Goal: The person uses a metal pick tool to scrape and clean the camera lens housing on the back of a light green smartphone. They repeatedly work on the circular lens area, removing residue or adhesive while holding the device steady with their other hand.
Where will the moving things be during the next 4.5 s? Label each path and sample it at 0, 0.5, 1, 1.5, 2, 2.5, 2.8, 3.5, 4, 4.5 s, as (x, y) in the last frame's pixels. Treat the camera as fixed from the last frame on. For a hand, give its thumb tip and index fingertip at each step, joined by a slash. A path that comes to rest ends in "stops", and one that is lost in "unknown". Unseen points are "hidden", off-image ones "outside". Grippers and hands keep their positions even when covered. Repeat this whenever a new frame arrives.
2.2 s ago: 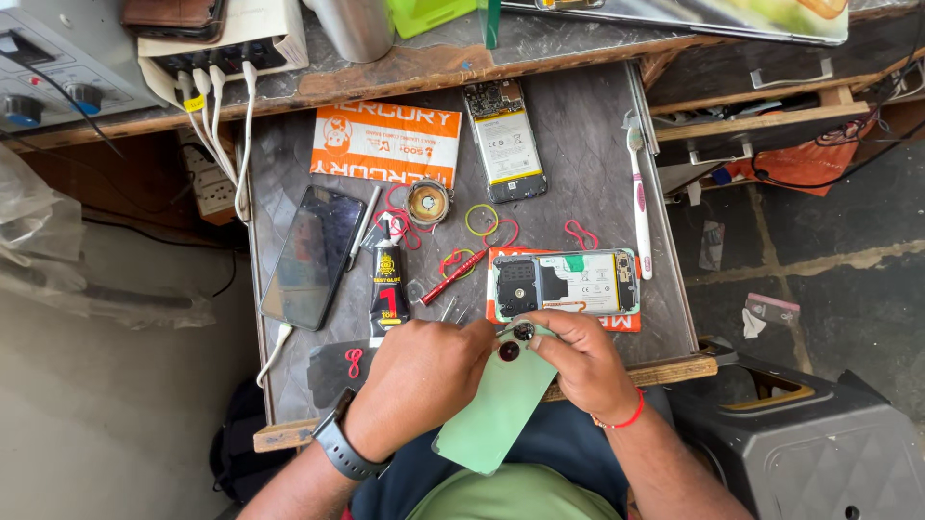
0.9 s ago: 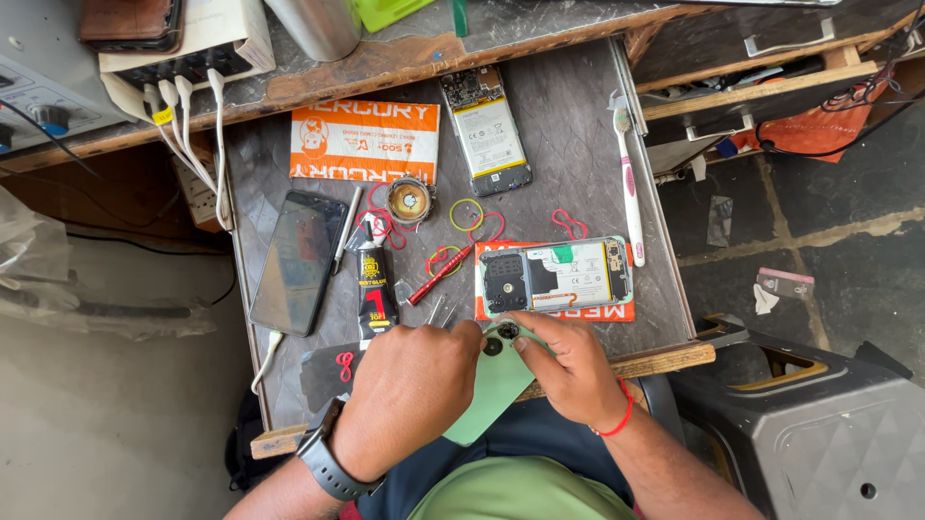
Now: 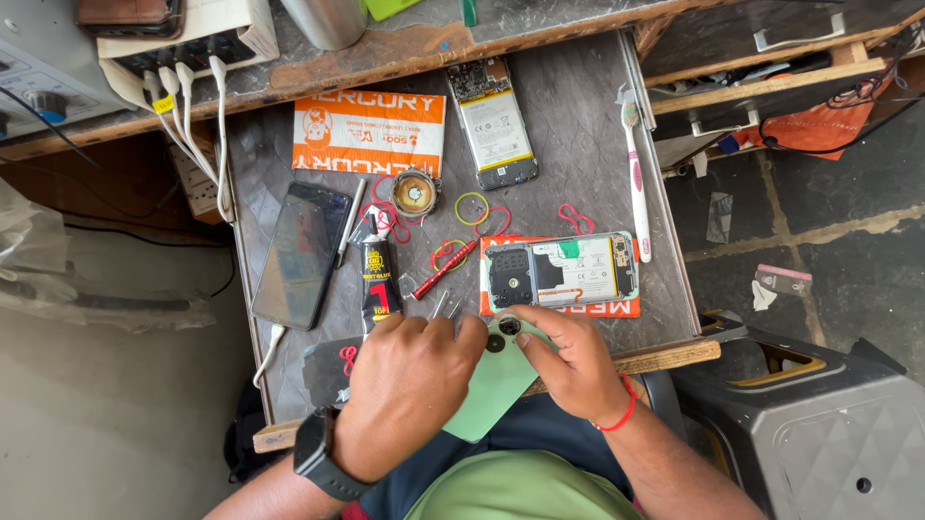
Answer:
light green phone back cover: (491, 378) (495, 401) (498, 410) (499, 410) (497, 398) (496, 400) (498, 405) stops
left hand: (462, 348)/(455, 350) (467, 349)/(453, 362) (464, 357)/(452, 361) (454, 340)/(471, 338) (437, 362)/(456, 330) (454, 372)/(462, 335) (459, 374)/(470, 337) (457, 358)/(459, 346) (455, 353)/(459, 342) (455, 360)/(465, 337)
right hand: (521, 338)/(502, 316) (516, 349)/(493, 326) (515, 355)/(486, 329) (512, 359)/(487, 346) (515, 352)/(493, 334) (514, 354)/(493, 332) (515, 355)/(492, 332) (516, 360)/(490, 344) stops

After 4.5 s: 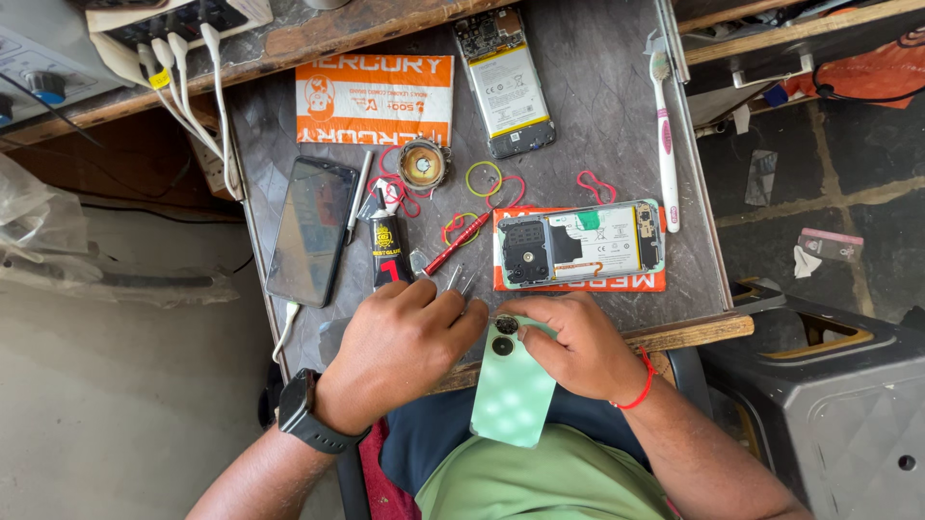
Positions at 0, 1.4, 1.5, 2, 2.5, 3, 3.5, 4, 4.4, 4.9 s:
light green phone back cover: (515, 381) (517, 389) (518, 388) (529, 399) (531, 402) (522, 394) (525, 397) (519, 389) (500, 366) (533, 371)
right hand: (527, 330)/(499, 312) (525, 333)/(499, 321) (525, 333)/(499, 322) (531, 337)/(500, 325) (528, 340)/(499, 328) (524, 340)/(498, 328) (524, 339)/(496, 327) (520, 337)/(495, 325) (524, 320)/(501, 299) (519, 309)/(509, 289)

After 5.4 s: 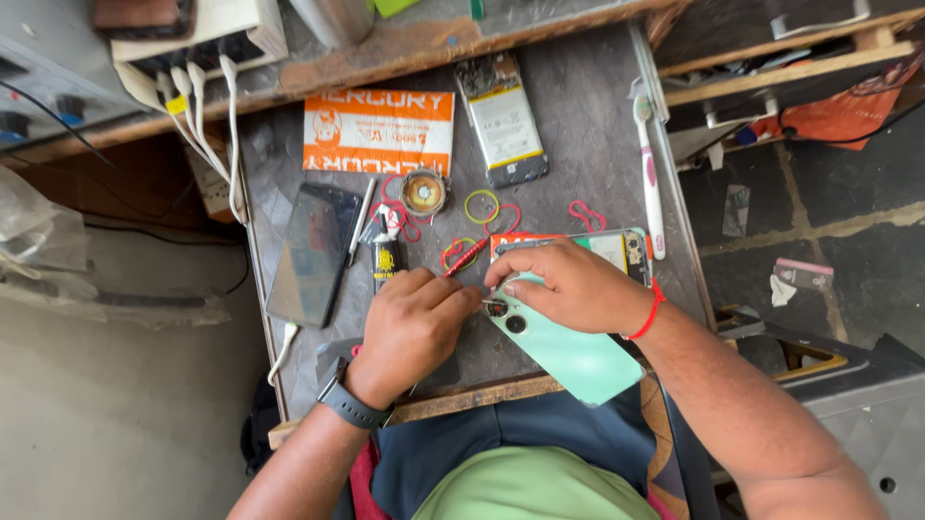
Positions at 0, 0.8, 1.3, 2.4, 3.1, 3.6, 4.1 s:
metal pick tool: (483, 302) (481, 316) (481, 318) hidden (485, 313) (485, 319) (487, 321)
left hand: (471, 307)/(480, 296) (461, 327)/(476, 311) (459, 326)/(474, 314) (461, 336)/(479, 322) (459, 320)/(476, 306) (455, 328)/(473, 318) (459, 331)/(477, 317)
right hand: (504, 288)/(492, 281) (507, 304)/(493, 304) (508, 305)/(493, 305) (505, 312)/(493, 310) (512, 312)/(498, 307) (517, 306)/(501, 303) (518, 302)/(499, 301)

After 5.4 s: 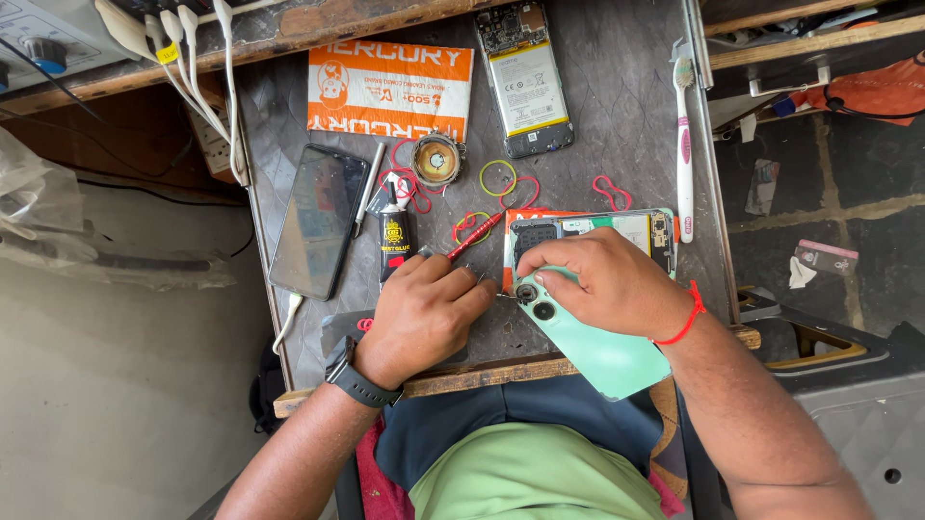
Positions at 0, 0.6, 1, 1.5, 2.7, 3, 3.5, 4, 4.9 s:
light green phone back cover: (590, 332) (588, 334) (587, 339) (585, 344) (545, 367) (539, 362) (525, 365) (522, 368) (539, 373)
metal pick tool: (502, 295) (505, 300) (504, 299) hidden (500, 407) (527, 408) (529, 410) (525, 406) (513, 397)
left hand: (474, 304)/(493, 288) (474, 309)/(495, 293) (474, 310)/(497, 291) (482, 316)/(494, 303) (514, 371)/(520, 378) (535, 377)/(540, 381) (541, 378)/(543, 387) (540, 371)/(536, 380) (528, 362)/(538, 380)
right hand: (536, 279)/(521, 274) (536, 283)/(519, 277) (535, 288)/(516, 281) (528, 296)/(513, 290) (552, 322)/(553, 293) (559, 342)/(555, 333) (563, 345)/(549, 326) stops

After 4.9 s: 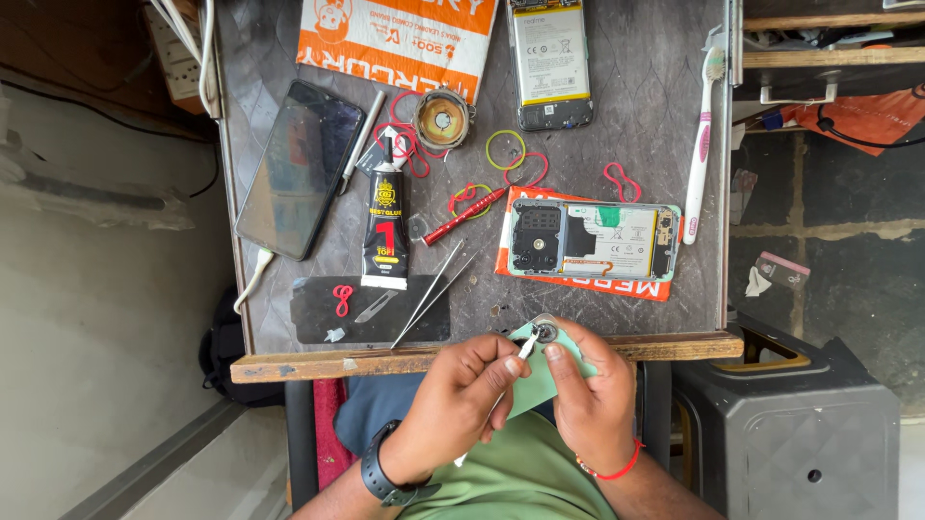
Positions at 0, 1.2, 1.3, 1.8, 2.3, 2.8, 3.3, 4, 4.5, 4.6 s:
light green phone back cover: (523, 370) (515, 369) (517, 368) (515, 369) (515, 370) (516, 368) (517, 371) (508, 381) stops
metal pick tool: (497, 396) (501, 372) (503, 371) (501, 368) (505, 368) (508, 367) (506, 372) (495, 365) (500, 359) (498, 358)
left hand: (517, 361)/(524, 380) (507, 373)/(512, 377) (508, 374)/(512, 379) (503, 368)/(510, 374) (512, 368)/(515, 378) (513, 365)/(517, 379) (509, 377)/(507, 383) (513, 355)/(510, 333) (508, 358)/(506, 344) (508, 358)/(504, 343)
right hand: (552, 348)/(546, 322) (544, 351)/(538, 323) (546, 350)/(538, 325) (544, 353)/(539, 328) (545, 353)/(541, 327) (545, 354)/(539, 328) (547, 352)/(539, 326) (536, 367)/(522, 328) stops

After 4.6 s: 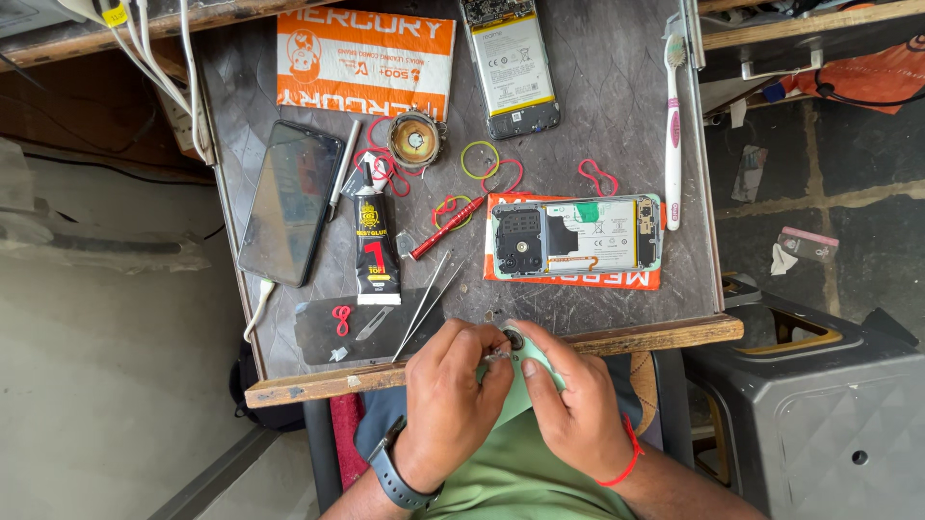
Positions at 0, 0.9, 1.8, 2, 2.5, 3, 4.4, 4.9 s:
light green phone back cover: (510, 380) (508, 386) (532, 396) (534, 398) (532, 399) (535, 400) (536, 402) (544, 406)
metal pick tool: (493, 357) (495, 341) (477, 318) (507, 341) (521, 349) (503, 331) hidden (493, 330)
left hand: (503, 356)/(496, 342) (508, 355)/(496, 348) (487, 332)/(474, 322) (515, 349)/(517, 321) (521, 353)/(524, 338) (511, 339)/(503, 327) (476, 336)/(472, 322) (470, 352)/(498, 300)
right hand: (530, 364)/(516, 323) (531, 357)/(515, 318) (553, 356)/(535, 312) (552, 358)/(536, 314) (552, 361)/(534, 315) (555, 359)/(540, 315) (557, 356)/(536, 318) (563, 355)/(544, 322)

